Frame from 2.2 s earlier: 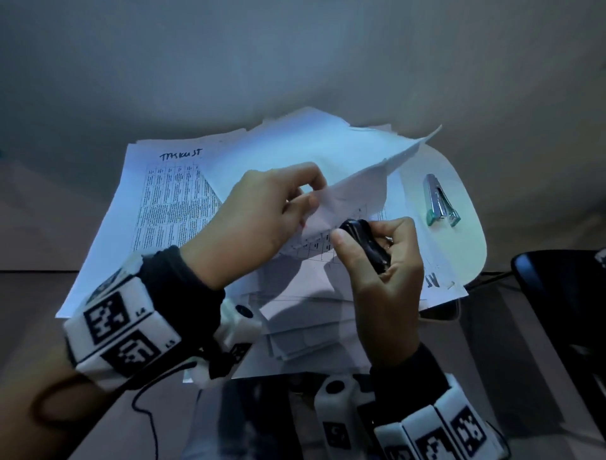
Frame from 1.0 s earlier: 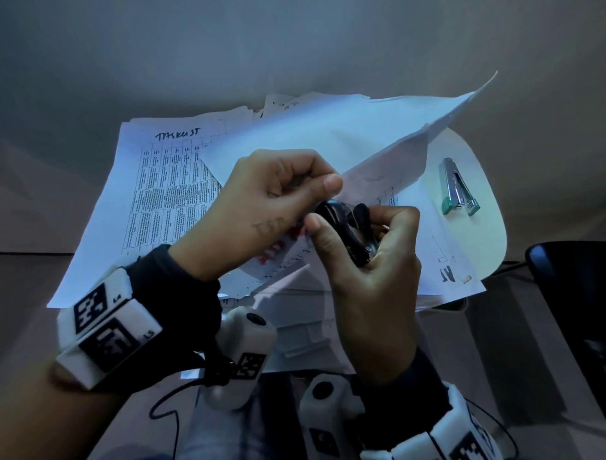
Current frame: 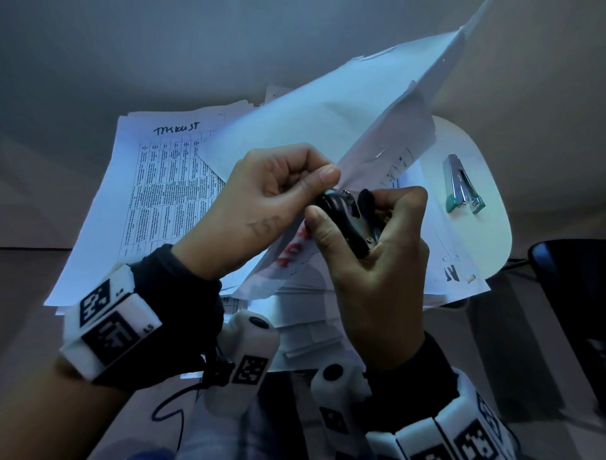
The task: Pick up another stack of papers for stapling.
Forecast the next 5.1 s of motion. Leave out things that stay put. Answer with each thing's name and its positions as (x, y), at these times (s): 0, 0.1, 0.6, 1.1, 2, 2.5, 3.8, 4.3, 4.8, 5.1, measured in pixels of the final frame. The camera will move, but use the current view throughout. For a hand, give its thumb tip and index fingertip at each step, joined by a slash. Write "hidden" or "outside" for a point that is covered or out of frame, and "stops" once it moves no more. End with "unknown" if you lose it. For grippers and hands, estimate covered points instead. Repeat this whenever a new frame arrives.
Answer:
black staple remover: (351, 220) (355, 220) (372, 213) (375, 212) (414, 208) (369, 220) (371, 228) stops
paper stack with red ADMIN heading: (348, 147) (348, 147) (359, 144) (366, 142) (343, 178) (293, 107) hidden hidden hidden hidden
left hand: (340, 172)/(338, 191) (340, 171)/(338, 192) (350, 160)/(348, 177) (354, 163)/(354, 179) (331, 141)/(329, 153) (294, 22)/(285, 42) outside outside outside outside
right hand: (311, 203)/(363, 201) (317, 202)/(365, 202) (333, 197)/(373, 198) (337, 195)/(372, 199) (381, 193)/(404, 204) (349, 227)/(375, 215) outside outside outside outside

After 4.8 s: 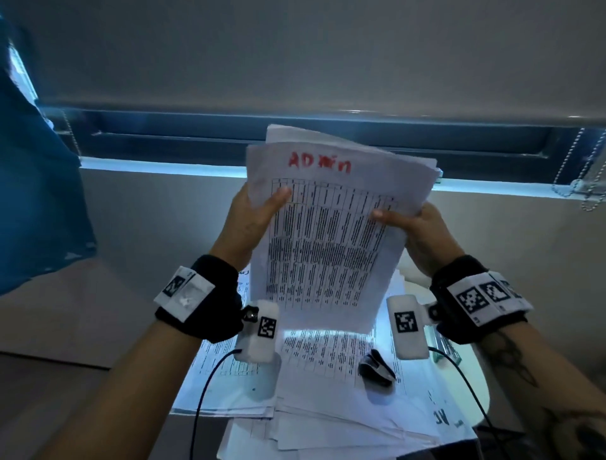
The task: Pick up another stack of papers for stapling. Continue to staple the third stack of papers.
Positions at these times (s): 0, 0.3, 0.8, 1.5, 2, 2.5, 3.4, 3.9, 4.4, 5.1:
black staple remover: (377, 369) (377, 369) (377, 369) (377, 369) (375, 364) (394, 330) (403, 308) (450, 192) (418, 182) (425, 292)
paper stack with red ADMIN heading: (329, 239) (328, 243) (294, 226) (229, 331) stops
paper stack with black ADMIN heading: (327, 365) (327, 365) (327, 365) (327, 365) (354, 328) (367, 313) (379, 222) (386, 214) (367, 220) (378, 284)
left hand: (291, 190)/(290, 184) (279, 192)/(280, 182) (247, 207)/(248, 191) (207, 291)/(184, 268) (316, 277)/(290, 273) (319, 253)/(317, 251) (305, 170)/(302, 171) (320, 157)/(321, 151) (341, 178)/(356, 117) (338, 283)/(322, 275)
right hand: (373, 217)/(369, 200) (381, 193)/(379, 181) (350, 173)/(351, 157) (331, 337)/(348, 314) (364, 388)/(375, 358) (383, 337)/(386, 327) (393, 284)/(390, 298) (442, 177)/(445, 186) (412, 165)/(416, 175) (401, 283)/(404, 285)

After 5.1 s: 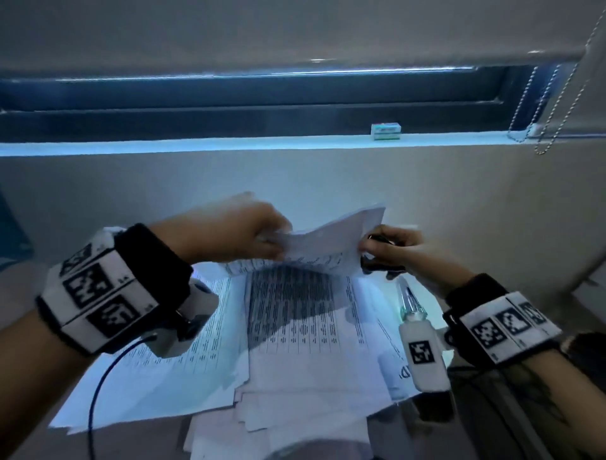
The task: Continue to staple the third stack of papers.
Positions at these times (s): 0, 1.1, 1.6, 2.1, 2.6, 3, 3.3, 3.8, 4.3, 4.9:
black staple remover: (381, 253) (345, 329) (333, 332) (324, 333) (329, 329) (329, 329) (331, 327) (334, 323) (342, 322) (364, 264)
paper stack with black ADMIN heading: (312, 251) (309, 332) (308, 339) (305, 334) (306, 330) (304, 330) (304, 327) (304, 326) (311, 326) (310, 318)
left hand: (289, 255)/(271, 249) (315, 304)/(322, 310) (312, 311)/(319, 330) (305, 308)/(314, 322) (310, 303)/(306, 329) (313, 301)/(306, 328) (312, 304)/(319, 320) (314, 303)/(318, 309) (320, 307)/(323, 310) (318, 285)/(319, 289)
right hand: (357, 247)/(361, 249) (321, 347)/(343, 314) (309, 340)/(333, 325) (305, 342)/(322, 325) (305, 337)/(331, 323) (310, 336)/(330, 323) (310, 333)/(333, 322) (311, 327)/(333, 319) (321, 322)/(337, 320) (348, 266)/(364, 254)

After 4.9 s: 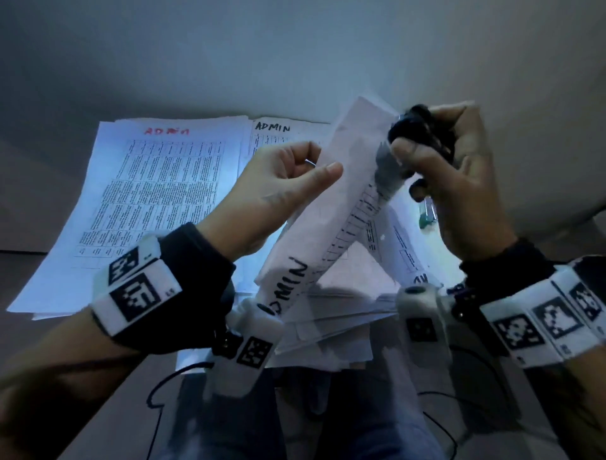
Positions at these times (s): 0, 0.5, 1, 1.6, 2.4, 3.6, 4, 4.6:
black staple remover: (422, 136) (415, 108) (354, 225) (347, 227) (362, 223) (385, 217) (394, 208) (376, 242)
paper stack with black ADMIN heading: (331, 209) (338, 203) (343, 199) (348, 198) (352, 196) (344, 205) (335, 175) (327, 150)
left hand: (339, 170)/(341, 175) (331, 220)/(323, 205) (324, 197)/(345, 211) (316, 197)/(345, 227) (327, 187)/(333, 223) (314, 181)/(316, 207) (297, 125)/(290, 157) (300, 91)/(278, 125)
right hand: (392, 141)/(417, 125) (392, 91)/(423, 87) (317, 228)/(350, 205) (305, 227)/(346, 214) (325, 222)/(360, 213) (357, 213)/(375, 219) (373, 212)/(383, 197) (383, 180)/(458, 105)

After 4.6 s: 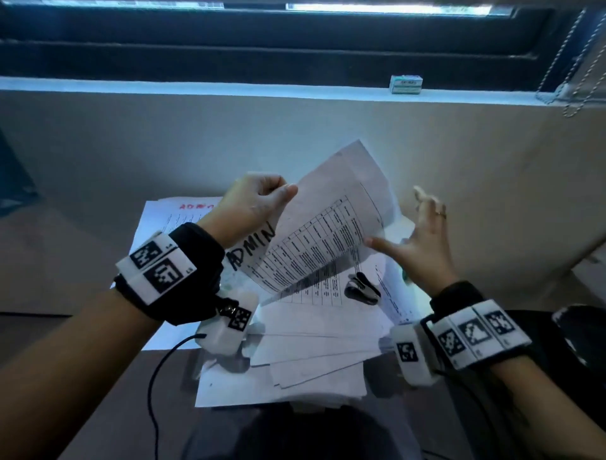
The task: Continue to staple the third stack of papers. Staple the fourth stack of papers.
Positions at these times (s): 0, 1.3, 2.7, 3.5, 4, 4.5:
black staple remover: (362, 289) (362, 289) (362, 289) (357, 271) (353, 273) (348, 275)
paper stack with black ADMIN heading: (312, 223) (306, 82) (193, 261) (186, 273) stops
paper stack with black ADMIN heading: (312, 304) (312, 304) (312, 304) (312, 304) (309, 269) (308, 258)
left hand: (298, 184)/(283, 205) (263, 105)/(243, 83) (144, 260)/(142, 257) unknown
right hand: (362, 240)/(411, 187) (366, 131)/(377, 105) (344, 265)/(362, 248) (343, 276)/(351, 275) (340, 280)/(348, 276) (337, 283)/(346, 274)

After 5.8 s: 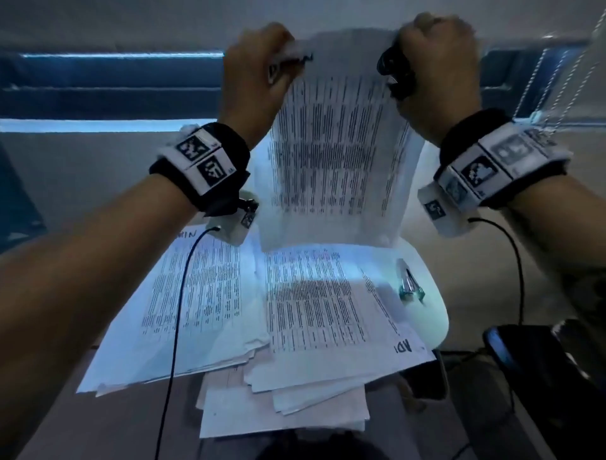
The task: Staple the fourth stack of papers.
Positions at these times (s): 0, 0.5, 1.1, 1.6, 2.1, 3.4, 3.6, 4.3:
black staple remover: (396, 69) (422, 133) (419, 151) (433, 163) (392, 197) (339, 309) (336, 307) (332, 305)
paper stack with black ADMIN heading: (331, 147) (323, 190) (316, 209) (305, 195) (310, 267) (319, 300) (323, 295) (325, 293)
left hand: (300, 61)/(284, 64) (290, 139)/(289, 123) (230, 205)/(244, 198) (255, 210)/(262, 140) (262, 243)/(268, 232) (320, 282)/(325, 303) (323, 278)/(323, 306) (315, 281)/(328, 307)
right hand: (400, 78)/(405, 60) (402, 149)/(411, 135) (398, 180)/(400, 166) (398, 182)/(415, 171) (380, 217)/(381, 210) (308, 302)/(336, 298) (305, 297)/(333, 299) (300, 292)/(329, 296)

